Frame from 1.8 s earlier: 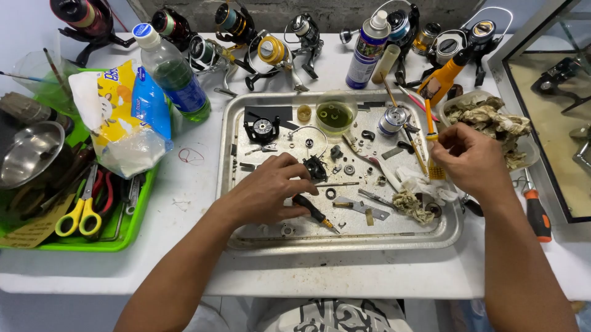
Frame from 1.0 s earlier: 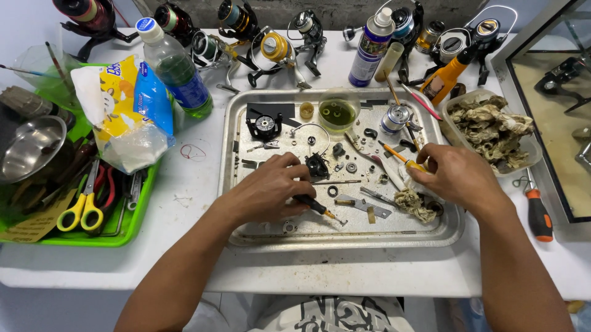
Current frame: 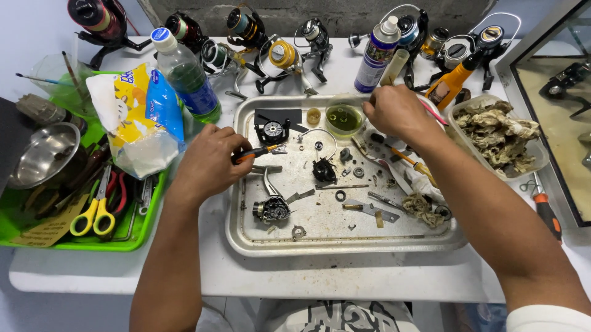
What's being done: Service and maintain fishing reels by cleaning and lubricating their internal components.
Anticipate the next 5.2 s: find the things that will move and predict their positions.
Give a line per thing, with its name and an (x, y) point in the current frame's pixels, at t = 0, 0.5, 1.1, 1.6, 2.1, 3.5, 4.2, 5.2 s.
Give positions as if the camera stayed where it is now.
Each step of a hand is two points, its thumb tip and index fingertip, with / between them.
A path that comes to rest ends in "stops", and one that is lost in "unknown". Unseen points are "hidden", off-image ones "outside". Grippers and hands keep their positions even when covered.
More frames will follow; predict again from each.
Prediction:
small clear cup of green solvent: (344, 118) (345, 114) (328, 192) (331, 210) (339, 213) stops
left hand: (251, 159)/(247, 151) (246, 161)/(243, 154) (245, 162)/(244, 155) (251, 167)/(248, 159) (252, 171)/(249, 155) (333, 209)/(335, 191) (333, 209)/(332, 182) (341, 216)/(340, 186)
right hand: (365, 111)/(372, 113) (364, 108)/(369, 115) (346, 175)/(353, 180) (353, 198)/(358, 204) (347, 209)/(340, 202) (347, 204)/(343, 197) (377, 222)/(354, 193) (347, 212)/(342, 199)

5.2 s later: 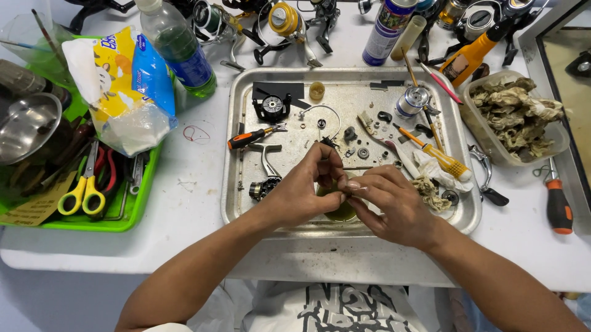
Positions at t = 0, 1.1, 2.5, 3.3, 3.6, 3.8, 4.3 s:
left hand: (342, 200)/(341, 169) (330, 186)/(330, 156) (335, 200)/(341, 172) (334, 196)/(336, 168) (332, 194)/(335, 166) stops
right hand: (348, 197)/(344, 183) (370, 221)/(364, 162) (367, 192)/(362, 172) (379, 204)/(364, 179) (379, 206)/(361, 180) (378, 207)/(359, 181) (376, 197)/(366, 169)

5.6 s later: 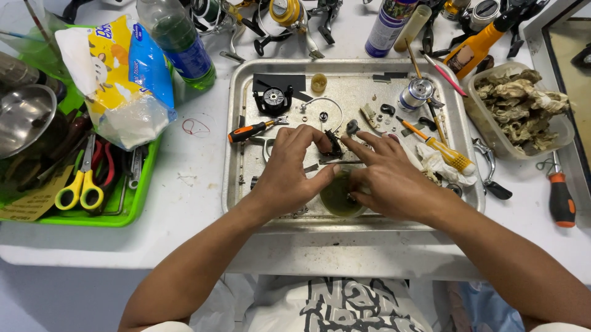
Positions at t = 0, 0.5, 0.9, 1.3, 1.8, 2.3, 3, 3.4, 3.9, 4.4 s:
small metal ball bearing: hidden hidden hidden (345, 187) (334, 177) stops
left hand: (336, 171)/(328, 152) (338, 170)/(328, 162) (339, 182)/(335, 171) (340, 196)/(343, 176) (331, 181)/(332, 153) stops
right hand: (356, 196)/(356, 196) (354, 196)/(353, 192) (354, 197)/(354, 192) (351, 192)/(351, 186) (363, 207)/(344, 178) (382, 196)/(363, 163) (374, 198)/(354, 159) (387, 193)/(361, 166) (392, 185)/(370, 156) (386, 166)/(378, 142)

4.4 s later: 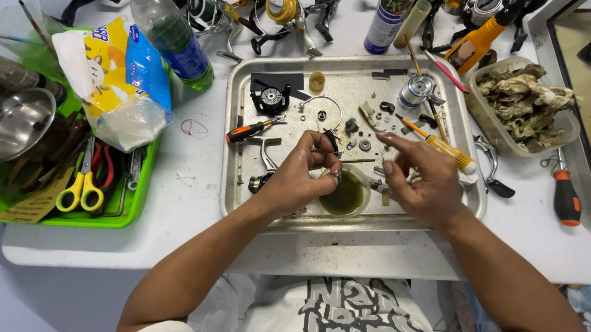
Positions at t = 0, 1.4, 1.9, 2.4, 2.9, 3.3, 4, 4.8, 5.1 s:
crumpled white tissue: (458, 171) (389, 178) (370, 168) (367, 172) (365, 173) (357, 170) (353, 189) (354, 183) (346, 182)
small metal ball bearing: (336, 175) (362, 175) (349, 162) hidden hidden hidden hidden (353, 167) (349, 165)
left hand: (331, 184)/(332, 152) (361, 181)/(346, 142) (344, 162)/(330, 119) (348, 174)/(355, 155) (344, 176)/(349, 164) (355, 181)/(352, 159) (348, 182)/(350, 179) (349, 177)/(346, 156) (342, 170)/(340, 150)
right hand: (388, 165)/(380, 141) (399, 161)/(392, 148) (369, 155)/(360, 144) (361, 168)/(358, 151) (363, 175)/(363, 145) (366, 175)/(365, 162) (358, 179)/(358, 170) (364, 172)/(367, 166) (365, 175)/(362, 183)

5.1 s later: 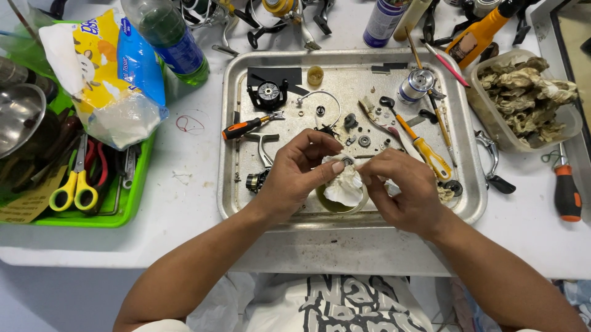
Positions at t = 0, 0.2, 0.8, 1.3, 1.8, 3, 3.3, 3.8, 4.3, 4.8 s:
crumpled white tissue: (344, 182) (348, 185) (351, 185) (353, 182) (348, 174) (317, 152) (321, 153) (309, 174) (321, 172) (316, 167)
small metal ball bearing: (347, 161) (351, 164) (351, 167) (360, 162) (371, 154) hidden hidden (353, 168) (345, 172) (332, 171)
left hand: (340, 166)/(338, 146) (345, 174)/(343, 155) (347, 180)/(345, 149) (345, 178)/(349, 150) (338, 169)/(341, 147) (303, 147)/(305, 122) (303, 149)/(312, 127) (333, 178)/(324, 178) (340, 178)/(332, 163) (326, 176)/(325, 149)
right hand: (363, 172)/(361, 180) (366, 176)/(361, 170) (357, 175)/(353, 165) (366, 165)/(362, 161) (379, 153)/(373, 152) (344, 201)/(345, 192) (344, 197)/(345, 191) (358, 168)/(357, 163) (349, 173)/(349, 168) (368, 187)/(355, 161)

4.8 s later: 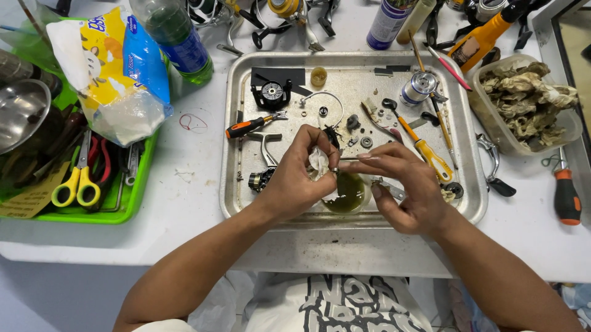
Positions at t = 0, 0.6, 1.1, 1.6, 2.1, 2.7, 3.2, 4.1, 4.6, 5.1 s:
crumpled white tissue: (319, 167) (321, 168) (320, 169) (335, 174) (342, 163) (346, 175) (351, 168) (359, 165) (349, 170) hidden
small metal ball bearing: (335, 171) (336, 171) (336, 171) (350, 173) (359, 168) hidden hidden hidden hidden hidden
left hand: (330, 176)/(329, 149) (330, 178)/(330, 149) (332, 176)/(330, 148) (343, 183)/(338, 151) (343, 182)/(347, 127) (337, 173)/(347, 158) (342, 171)/(350, 163) (339, 170)/(348, 138) (337, 201)/(341, 118) (342, 243)/(360, 133)
right hand: (371, 187)/(359, 161) (376, 186)/(358, 159) (381, 185)/(369, 161) (353, 177)/(356, 172) (359, 169)/(362, 166) (359, 171)/(356, 165) (359, 170)/(359, 153) (374, 167)/(368, 157) (355, 173)/(344, 158) (340, 180)/(339, 166)

